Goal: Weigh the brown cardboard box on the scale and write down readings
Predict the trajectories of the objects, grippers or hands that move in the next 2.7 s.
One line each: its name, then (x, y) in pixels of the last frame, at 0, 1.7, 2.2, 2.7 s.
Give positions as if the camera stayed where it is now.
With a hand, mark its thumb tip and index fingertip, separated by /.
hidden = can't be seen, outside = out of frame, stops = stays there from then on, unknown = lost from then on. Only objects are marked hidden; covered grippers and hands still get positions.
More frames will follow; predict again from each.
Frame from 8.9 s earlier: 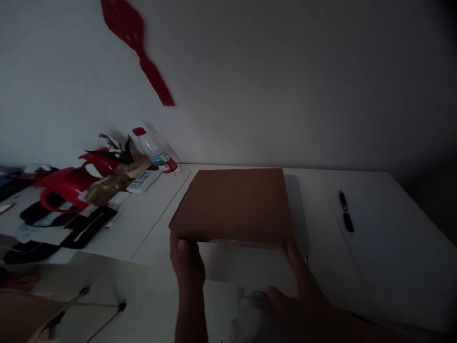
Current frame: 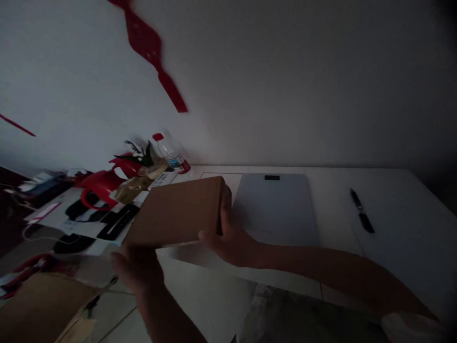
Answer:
brown cardboard box: (180, 213) (171, 220) (169, 222) (163, 210)
right hand: (192, 238)/(225, 186) (196, 313)/(202, 310) (176, 272)/(205, 213) (193, 292)/(229, 207)

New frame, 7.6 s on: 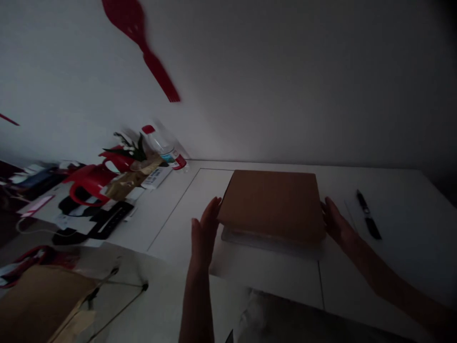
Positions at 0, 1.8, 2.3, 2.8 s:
brown cardboard box: (273, 205) (156, 228) stops
black pen: (368, 214) (368, 214) (422, 210) (416, 202)
left hand: (192, 216)/(217, 199) (371, 336)/(368, 294) (390, 326)/(391, 290) (393, 330)/(391, 289)
right hand: (334, 225)/(325, 200) (385, 211)/(363, 204) (390, 195)/(382, 190) (373, 196)/(383, 205)

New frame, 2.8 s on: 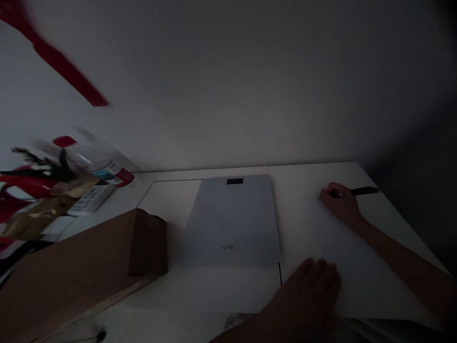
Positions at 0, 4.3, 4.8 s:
brown cardboard box: (86, 267) (60, 282) (184, 228)
black pen: (351, 192) (330, 212) (330, 212)
left hand: (342, 316)/(339, 276) outside unknown
right hand: (322, 191)/(331, 198) (91, 340)/(140, 238) (221, 298)/(249, 232)

